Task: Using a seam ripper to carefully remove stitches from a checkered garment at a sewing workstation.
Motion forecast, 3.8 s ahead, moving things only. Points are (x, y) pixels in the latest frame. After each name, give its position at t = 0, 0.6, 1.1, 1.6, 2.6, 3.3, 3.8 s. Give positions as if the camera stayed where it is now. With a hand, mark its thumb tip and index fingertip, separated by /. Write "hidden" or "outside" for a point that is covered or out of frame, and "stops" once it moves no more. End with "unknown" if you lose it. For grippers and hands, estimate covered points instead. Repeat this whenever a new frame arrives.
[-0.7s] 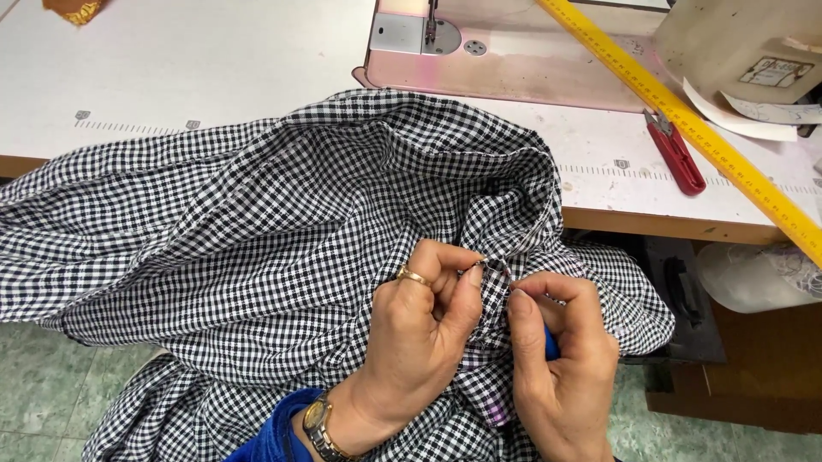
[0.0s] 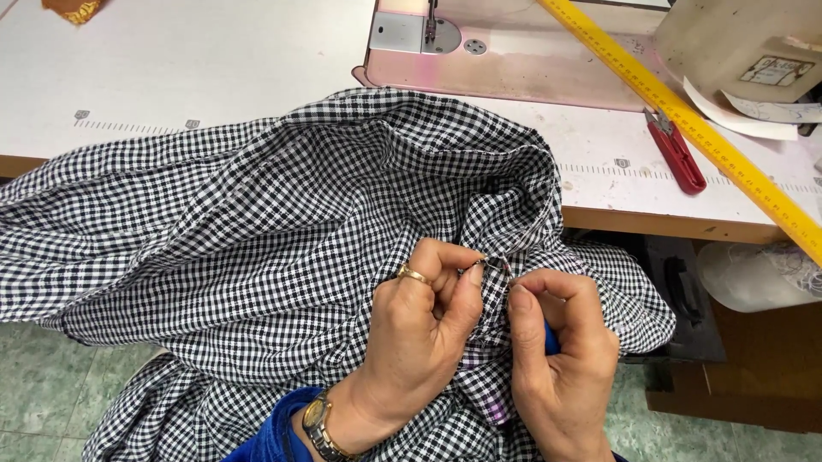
blue seam ripper: (539, 321) (546, 306) (551, 292) (544, 326) (540, 322) stops
right hand: (522, 295)/(524, 290) (513, 391)/(502, 366) (513, 276)/(522, 288) (526, 305)/(529, 289) (519, 299)/(521, 296) (521, 295)/(527, 289) (519, 291)/(522, 281)

